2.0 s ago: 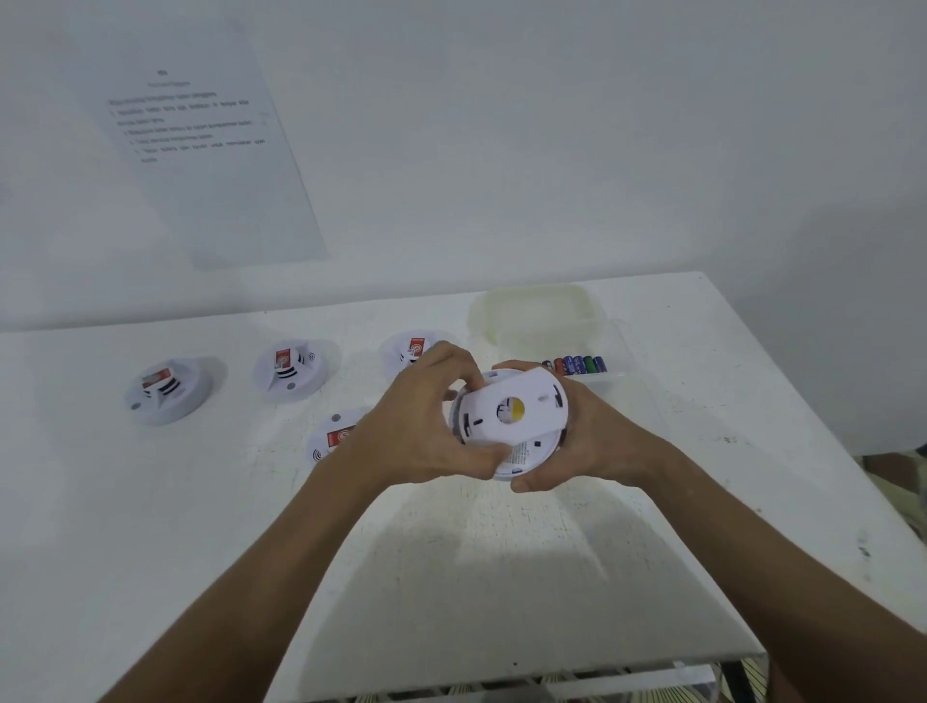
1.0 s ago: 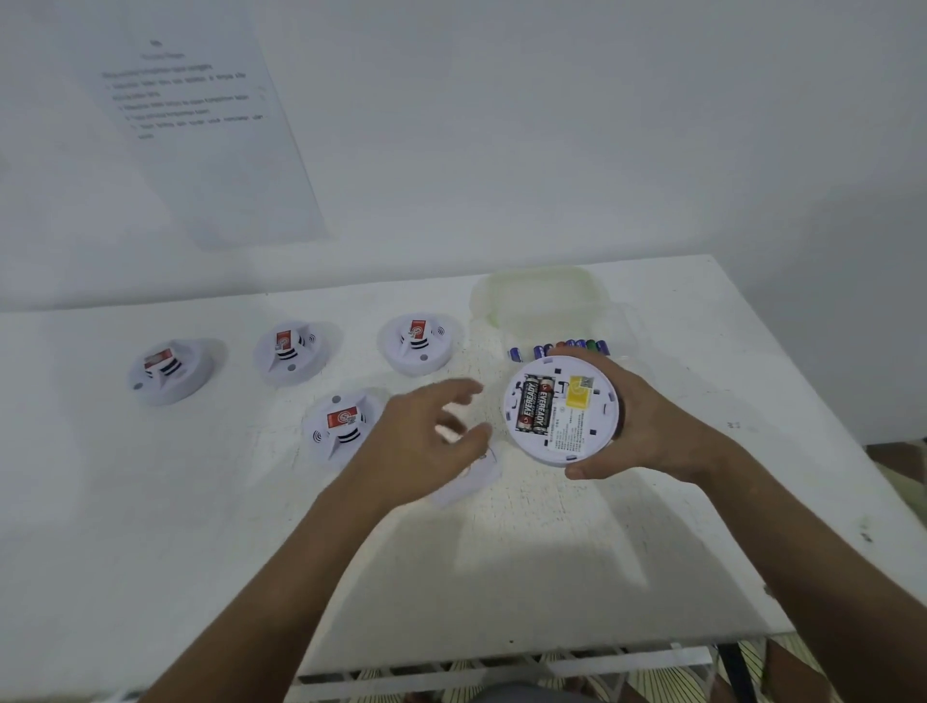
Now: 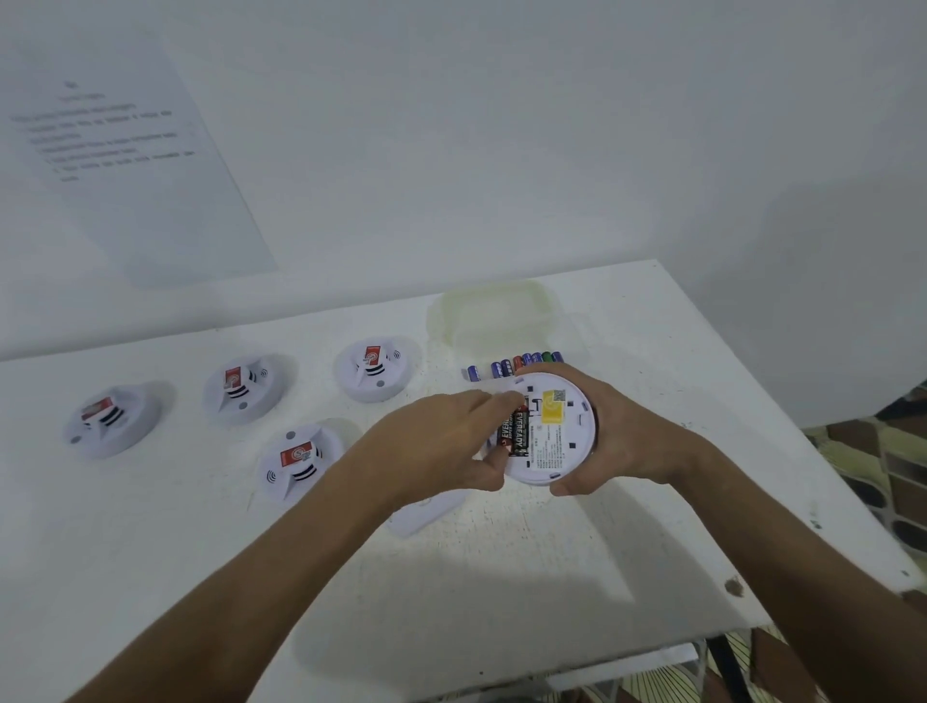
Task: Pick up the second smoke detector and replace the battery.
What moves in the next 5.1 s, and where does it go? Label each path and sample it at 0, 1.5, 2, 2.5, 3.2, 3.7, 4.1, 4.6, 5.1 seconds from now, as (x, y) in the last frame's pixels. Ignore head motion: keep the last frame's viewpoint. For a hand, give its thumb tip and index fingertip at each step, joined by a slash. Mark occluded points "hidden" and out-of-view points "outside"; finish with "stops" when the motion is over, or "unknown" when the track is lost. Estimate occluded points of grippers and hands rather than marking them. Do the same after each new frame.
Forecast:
white round smoke detector: (540, 428) (613, 398) (605, 396) (580, 401) (590, 401) (607, 399) (610, 404) (612, 403) (606, 397)
black AA battery: (520, 432) (595, 394) (585, 393) (560, 398) (558, 383) (517, 393) (527, 448) stops
left hand: (500, 447)/(517, 394) (509, 410)/(507, 418) (563, 399)/(569, 371) (558, 412)/(566, 369) (579, 395)/(553, 373) (523, 368)/(519, 365) (533, 425)/(516, 424) (500, 367)/(496, 364) (485, 373)/(465, 364)
right hand: (550, 486)/(515, 383) (616, 454)/(597, 367) (606, 455)/(587, 359) (585, 455)/(557, 354) (595, 454)/(562, 359) (614, 455)/(587, 362) (618, 459)/(588, 367) (619, 457)/(591, 366) (612, 452)/(584, 363)

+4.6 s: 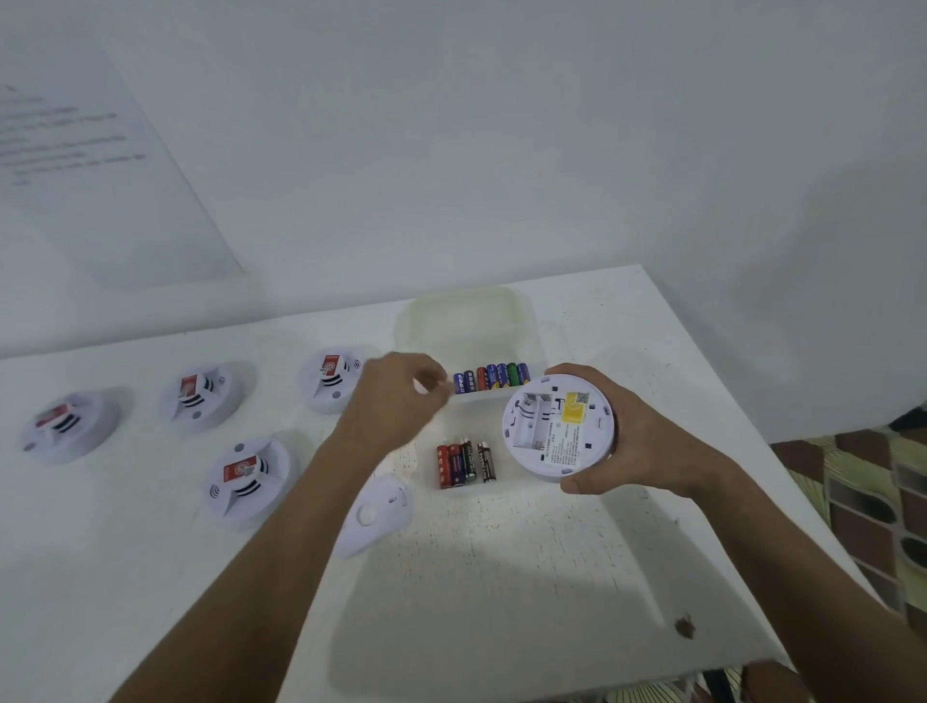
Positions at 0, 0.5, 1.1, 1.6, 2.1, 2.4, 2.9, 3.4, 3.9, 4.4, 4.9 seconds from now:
white round smoke detector: (559, 426) (553, 419) (542, 407) (510, 412) (498, 414) (505, 407) (532, 410) (540, 409) (530, 404) (450, 434) (405, 456)
blue and yellow AA battery: (435, 382) (436, 381) (436, 315) (446, 354) (460, 403) (469, 392) (501, 403) (509, 402) (497, 397) (415, 435) (366, 445)
blue and yellow AA battery: (459, 383) (459, 383) (459, 383) (459, 383) (459, 383) (459, 383) (459, 383) (462, 377) (460, 325) (417, 404) (367, 445)
left hand: (451, 383)/(448, 379) (444, 385)/(428, 375) (450, 321)/(451, 316) (492, 400)/(481, 410) (472, 435)/(462, 365) (479, 417)/(465, 360) (466, 365)/(455, 347) (472, 379)/(462, 372) (464, 322)/(480, 302) (436, 392)/(420, 381) (384, 467)/(391, 403)
right hand: (561, 486)/(540, 385) (554, 480)/(534, 381) (542, 469)/(526, 367) (502, 472)/(497, 367) (496, 474)/(484, 370) (500, 466)/(492, 365) (529, 469)/(517, 373) (537, 465)/(526, 371) (527, 461)/(515, 363) (451, 497)/(431, 383) (411, 523)/(382, 406)

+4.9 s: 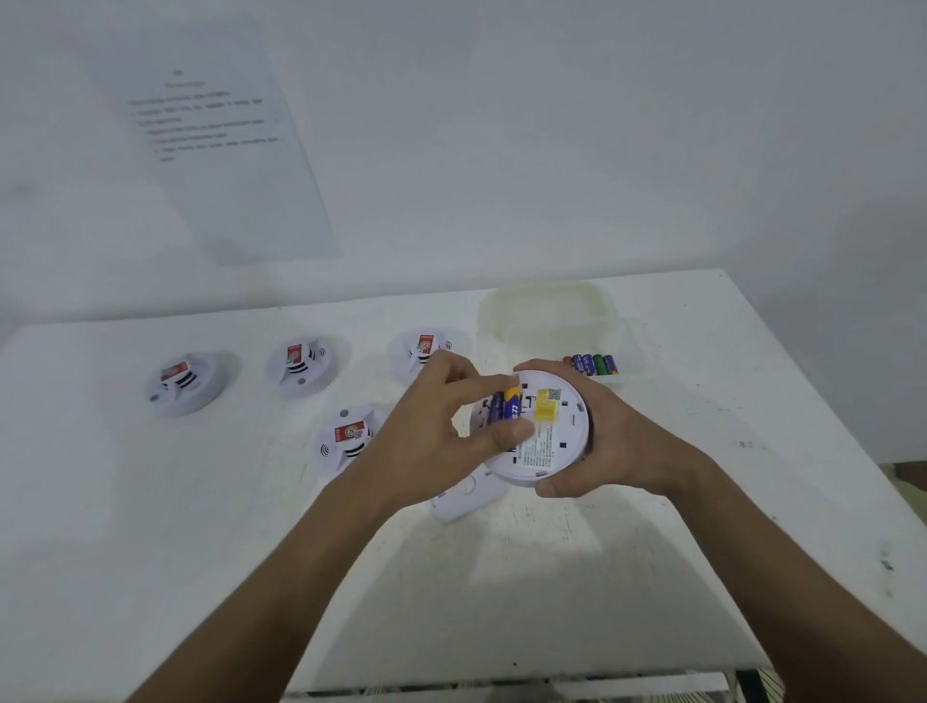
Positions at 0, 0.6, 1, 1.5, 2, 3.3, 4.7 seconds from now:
white round smoke detector: (532, 426) (533, 439) (583, 430) (569, 434) (480, 438) (334, 464) (326, 463)
white plastic mounting plate: (468, 491) (467, 486) (466, 483) (436, 426) (472, 435) (323, 458) hidden
blue and yellow AA battery: (495, 413) (499, 436) (546, 422) (534, 427) hidden hidden hidden
blue and yellow AA battery: (511, 410) (512, 435) (561, 426) (547, 432) hidden hidden hidden
left hand: (528, 431)/(519, 376) (507, 495)/(511, 402) (472, 519)/(445, 462) (448, 464)/(412, 447) (460, 480)/(471, 405) (320, 495)/(333, 416) (287, 543)/(287, 407)
right hand: (537, 489)/(509, 379) (539, 499)/(516, 400) (589, 499)/(563, 388) (573, 506)/(551, 391) (482, 498)/(459, 384) (338, 528)/(326, 411) (315, 532)/(322, 404)

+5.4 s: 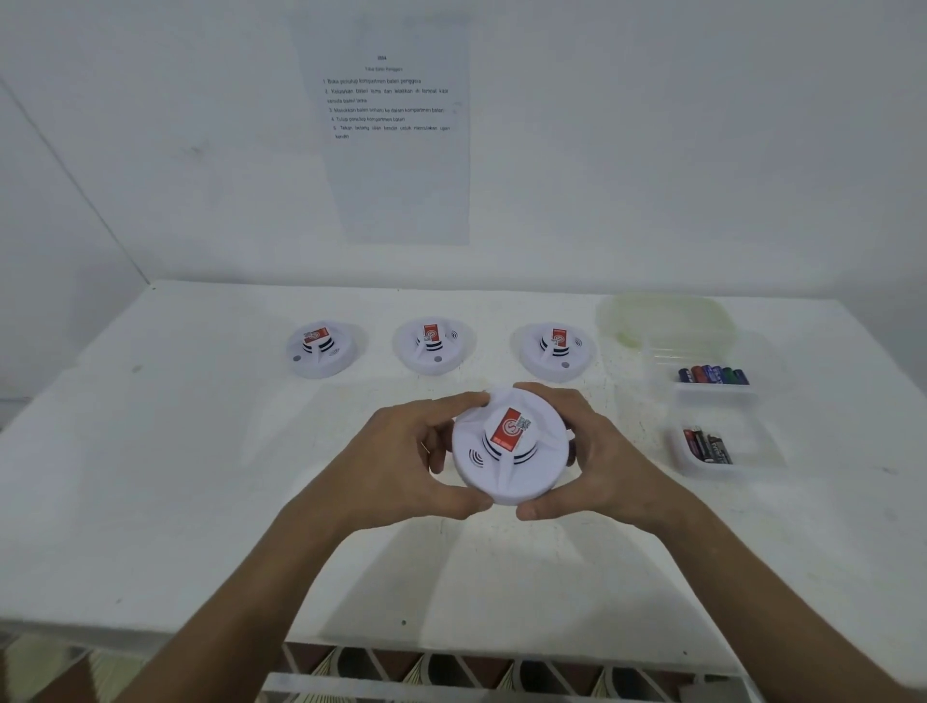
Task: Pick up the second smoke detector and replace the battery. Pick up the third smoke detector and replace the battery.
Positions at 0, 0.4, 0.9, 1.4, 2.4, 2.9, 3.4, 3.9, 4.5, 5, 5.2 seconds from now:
white round smoke detector: (510, 445) (491, 446) (485, 448) (481, 445) (457, 442) (448, 439) (440, 434) (421, 434) (371, 413) stops
left hand: (486, 497)/(492, 397) (468, 498)/(473, 397) (462, 500)/(467, 401) (459, 502)/(461, 390) (439, 499)/(444, 395) (429, 492)/(435, 388) (421, 487)/(426, 382) (402, 482)/(409, 384) (354, 453)/(369, 388) (354, 449)/(364, 405) (324, 421)/(330, 367)
right hand: (517, 516)/(510, 395) (498, 518)/(489, 394) (495, 519)/(484, 396) (485, 511)/(484, 391) (459, 505)/(458, 395) (449, 496)/(450, 394) (441, 491)/(441, 391) (421, 490)/(424, 391) (371, 460)/(382, 390) (370, 460)/(381, 394) (355, 426)/(382, 356)

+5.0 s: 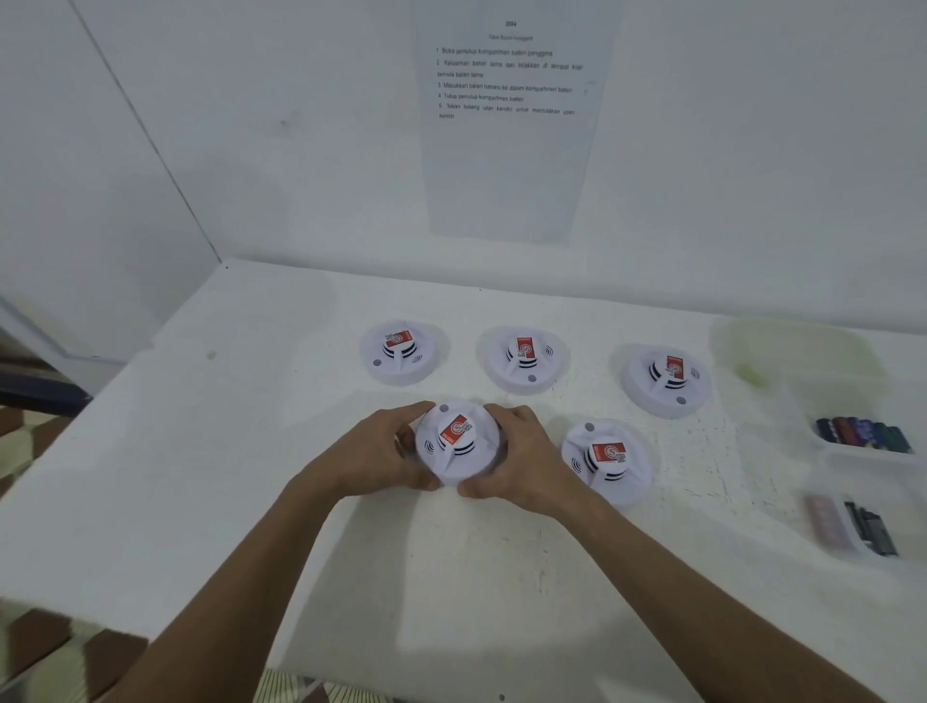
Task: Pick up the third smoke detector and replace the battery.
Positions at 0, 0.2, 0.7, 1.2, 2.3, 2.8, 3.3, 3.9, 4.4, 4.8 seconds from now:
white round smoke detector: (400, 351) (400, 351) (398, 349) (438, 346) (918, 467) outside outside outside (922, 496) (913, 506)
left hand: (441, 478)/(453, 427) (410, 441)/(416, 379) (381, 392)/(369, 363) (424, 385)/(419, 321) outside/(910, 413) outside outside outside outside/(900, 470) outside/(876, 471)
right hand: (458, 491)/(470, 415) (447, 454)/(475, 372) (407, 387)/(417, 341) (443, 393)/(440, 302) outside outside outside outside (902, 570)/(907, 433) (907, 573)/(909, 439)

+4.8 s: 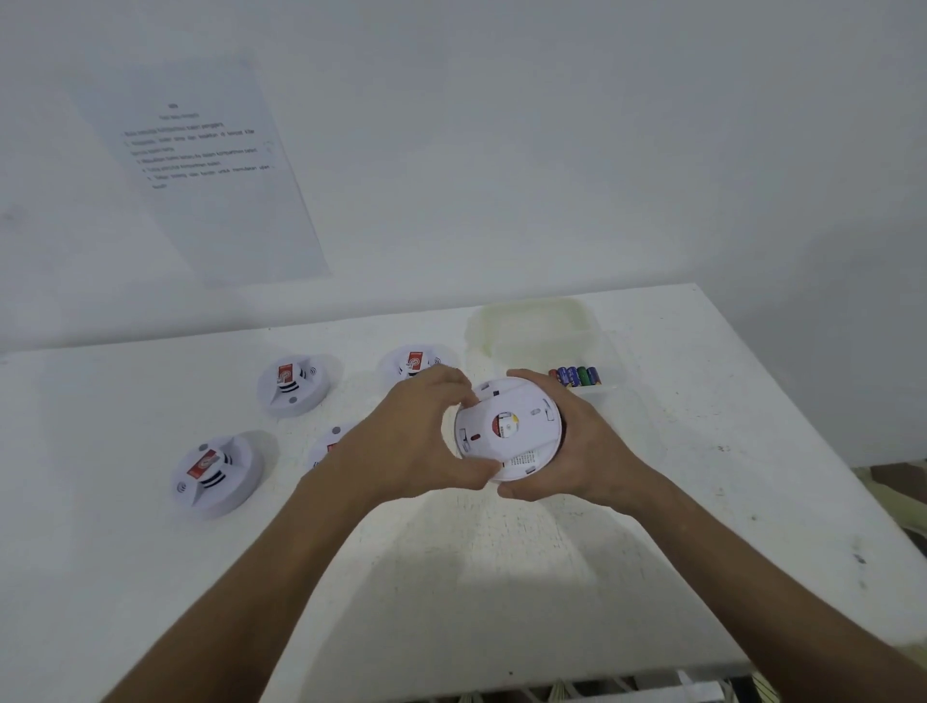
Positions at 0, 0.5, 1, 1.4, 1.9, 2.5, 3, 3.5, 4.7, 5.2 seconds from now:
white round smoke detector: (508, 429) (525, 422) (562, 420) (553, 425) (550, 423) (558, 419) (581, 411) (641, 396) (677, 415) (668, 411)
white plastic mounting plate: (505, 425) (500, 417) (469, 484) (466, 489) (466, 497) stops
red AA battery: hidden hidden (530, 421) (521, 427) (516, 423) (524, 419) (550, 405) (592, 376) hidden hidden
red AA battery: hidden hidden (545, 420) (537, 426) (530, 423) (540, 420) (564, 410) (622, 394) (654, 413) (645, 409)
left hand: (501, 472)/(483, 409) (499, 463)/(465, 412) (468, 518)/(441, 482) (471, 485)/(456, 445) (520, 443)/(521, 394) (534, 448)/(532, 397) (554, 431)/(565, 406) (589, 362)/(596, 377) (647, 417)/(654, 382) (646, 423)/(646, 383)
right hand: (496, 482)/(499, 379) (512, 476)/(520, 384) (554, 484)/(551, 379) (548, 491)/(544, 384) (542, 480)/(540, 382) (547, 472)/(547, 377) (572, 460)/(572, 369) (624, 449)/(634, 359) (663, 473)/(666, 373) (651, 467)/(656, 366)

